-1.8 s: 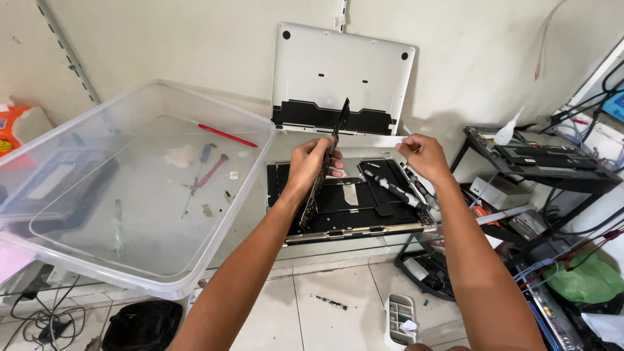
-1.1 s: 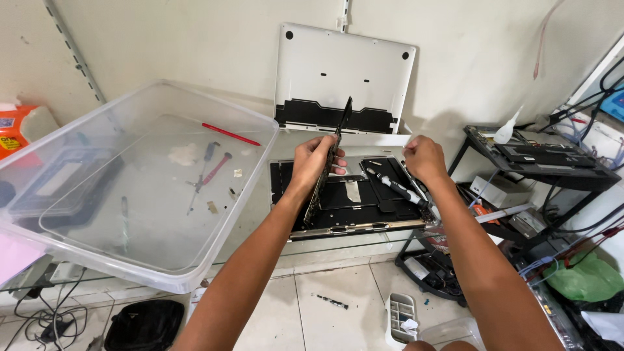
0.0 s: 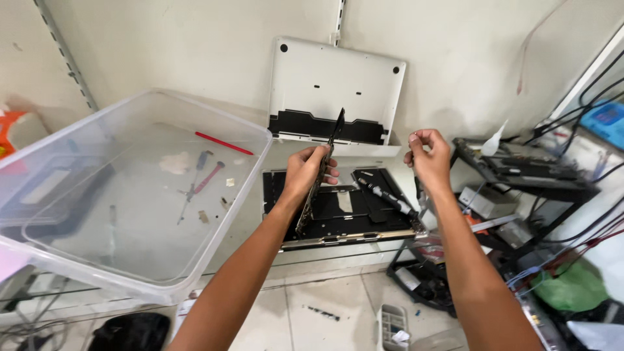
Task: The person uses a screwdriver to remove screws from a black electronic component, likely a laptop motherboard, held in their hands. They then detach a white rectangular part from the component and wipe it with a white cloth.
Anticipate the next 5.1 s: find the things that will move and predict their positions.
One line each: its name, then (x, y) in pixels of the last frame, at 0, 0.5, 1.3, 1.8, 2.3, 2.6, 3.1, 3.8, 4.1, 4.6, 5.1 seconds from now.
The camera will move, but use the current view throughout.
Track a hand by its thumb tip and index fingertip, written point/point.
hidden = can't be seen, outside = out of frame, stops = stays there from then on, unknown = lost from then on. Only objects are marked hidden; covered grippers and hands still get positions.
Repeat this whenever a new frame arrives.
black laptop motherboard: (320, 173) (320, 174) (320, 176) (320, 177) (321, 173) (328, 173) (328, 172) (334, 175) (339, 178) (323, 166) (329, 165)
black and grey screwdriver with white tape: (418, 181) (424, 171) (425, 170) (425, 172) (420, 176) (416, 177) (416, 154) (431, 149) (433, 166) (396, 175) (396, 175)
left hand: (331, 147)/(333, 152) (331, 147)/(334, 153) (331, 148)/(334, 154) (332, 148)/(334, 155) (330, 143)/(340, 152) (334, 147)/(347, 154) (336, 147)/(347, 151) (345, 152)/(354, 154) (360, 154)/(362, 156) (336, 140)/(343, 148) (343, 139)/(348, 150)
right hand: (415, 136)/(413, 135) (443, 131)/(439, 134) (445, 131)/(441, 131) (442, 132)/(439, 133) (431, 138)/(425, 134) (429, 142)/(424, 140) (414, 152)/(407, 139) (450, 162)/(437, 135) (440, 173)/(448, 163) (406, 175)/(411, 172) (406, 174)/(408, 173)

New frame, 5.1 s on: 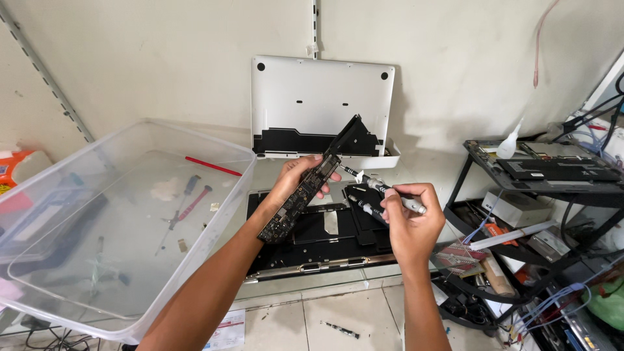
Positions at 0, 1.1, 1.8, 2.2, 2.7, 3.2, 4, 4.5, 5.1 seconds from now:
black laptop motherboard: (310, 183) (313, 184) (318, 188) (321, 189) (319, 190) (318, 187) (319, 190) (321, 191) (326, 194)
black and grey screwdriver with white tape: (386, 190) (388, 189) (399, 190) (397, 191) (395, 192) (390, 190) (392, 192) (391, 195) (391, 203)
left hand: (322, 155)/(331, 167) (325, 158)/(332, 171) (332, 164)/(340, 177) (332, 166)/(340, 180) (333, 166)/(342, 179) (332, 162)/(340, 174) (336, 163)/(341, 173) (339, 166)/(343, 175) (344, 172)/(349, 172)
right hand: (392, 190)/(394, 188) (390, 191)/(395, 187) (404, 193)/(402, 189) (403, 195)/(403, 188) (397, 198)/(397, 189) (403, 190)/(402, 184) (398, 195)/(406, 178) (395, 197)/(400, 186) (391, 207)/(392, 211)

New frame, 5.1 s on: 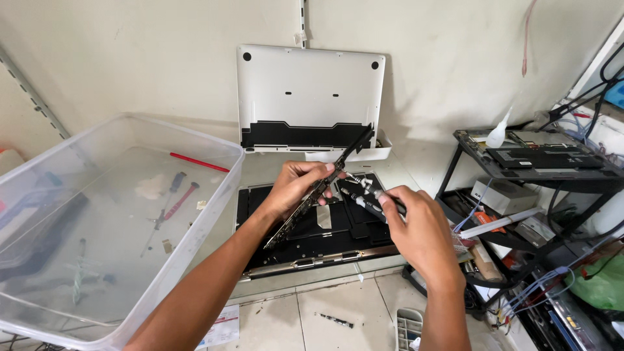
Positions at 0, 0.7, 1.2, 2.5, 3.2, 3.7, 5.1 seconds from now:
black laptop motherboard: (318, 189) (321, 189) (318, 187) (311, 187) (310, 189) (308, 192) (309, 201)
black and grey screwdriver with white tape: (384, 197) (382, 198) (385, 199) (387, 200) (387, 203) (382, 203) (355, 194)
left hand: (335, 166)/(341, 166) (338, 169)/(345, 165) (334, 165)/(342, 162) (328, 159)/(337, 161) (327, 160)/(339, 175) (329, 170)/(339, 172) (341, 187)/(344, 183)
right hand: (385, 201)/(385, 204) (381, 210)/(389, 197) (378, 208)/(387, 196) (381, 210)/(388, 198) (383, 213)/(387, 202) (378, 214)/(381, 203) (347, 200)/(347, 187)

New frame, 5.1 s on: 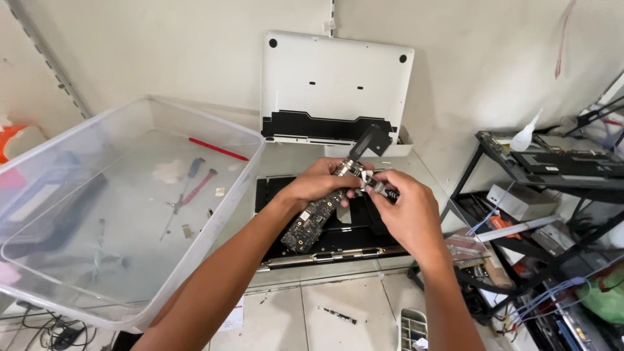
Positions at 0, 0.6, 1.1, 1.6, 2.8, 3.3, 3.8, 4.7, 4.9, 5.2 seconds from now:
black laptop motherboard: (331, 193) (332, 193) (324, 191) (325, 189) (332, 184) stops
black and grey screwdriver with white tape: (380, 188) (386, 188) (382, 201) (378, 204) (398, 203) (403, 203) stops
left hand: (366, 180)/(368, 177) (366, 180)/(367, 180) (347, 158)/(352, 169) (338, 154)/(355, 171) (352, 153)/(360, 170) (359, 151)/(360, 170) (355, 154)/(363, 161) (357, 150)/(366, 158) stops
right hand: (372, 194)/(372, 182) (373, 195)/(375, 185) (378, 217)/(376, 208) (375, 217)/(369, 205) (398, 210)/(392, 207) (398, 208)/(401, 194) (404, 199)/(398, 204) (409, 192)/(398, 204) (409, 192)/(401, 200) (400, 198)/(396, 191)

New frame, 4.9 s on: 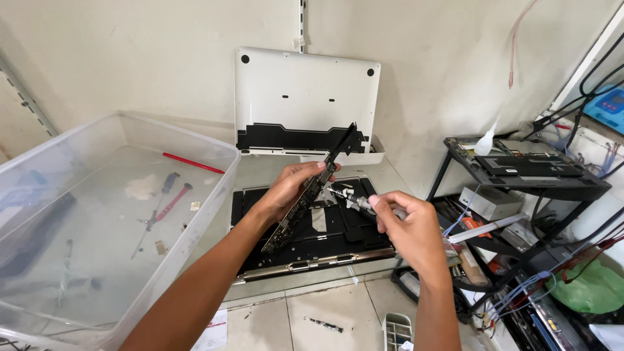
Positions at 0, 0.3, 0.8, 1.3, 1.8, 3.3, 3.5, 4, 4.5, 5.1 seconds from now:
left hand: (329, 160)/(336, 168) (327, 160)/(337, 167) (326, 164)/(335, 171) (325, 163)/(335, 170) (323, 160)/(333, 167) (332, 172)/(339, 178) (332, 172)/(340, 176) (332, 173)/(340, 178) (331, 168)/(340, 171) (332, 168)/(340, 171)
right hand: (379, 199)/(371, 208) (369, 206)/(366, 199) (371, 209)/(369, 223) (368, 205)/(367, 213) (362, 214)/(367, 207) (364, 211)/(372, 217) (363, 217)/(370, 208) (363, 222)/(370, 215) (361, 224)/(365, 209) (366, 221)/(368, 213)

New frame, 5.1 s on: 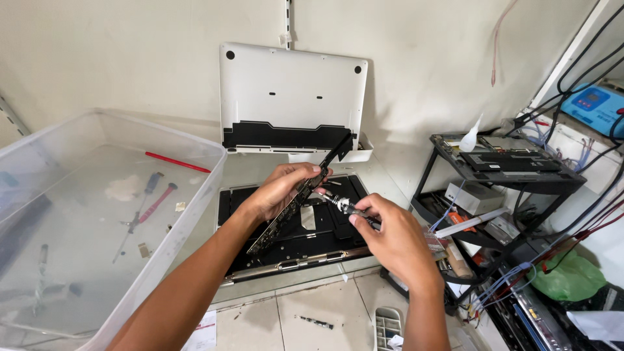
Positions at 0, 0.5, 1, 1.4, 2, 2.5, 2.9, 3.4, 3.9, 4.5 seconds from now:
black and grey screwdriver with white tape: (358, 212) (342, 197) (324, 202) (324, 203) (324, 205) (340, 221) (366, 192) (381, 181) (374, 190) (369, 191)
left hand: (321, 166)/(329, 170) (318, 169)/(326, 171) (322, 170)/(331, 173) (324, 171)/(331, 174) (325, 171)/(331, 176) (322, 168)/(325, 180) (321, 165)/(326, 182) (315, 163)/(326, 174) stops
right hand: (355, 219)/(357, 212) (327, 206)/(334, 199) (319, 206)/(319, 196) (315, 207)/(317, 197) (316, 209)/(320, 198) (336, 232)/(335, 221) (362, 200)/(358, 198) (392, 193)/(380, 173) (374, 192)/(374, 184) (372, 192)/(369, 186)

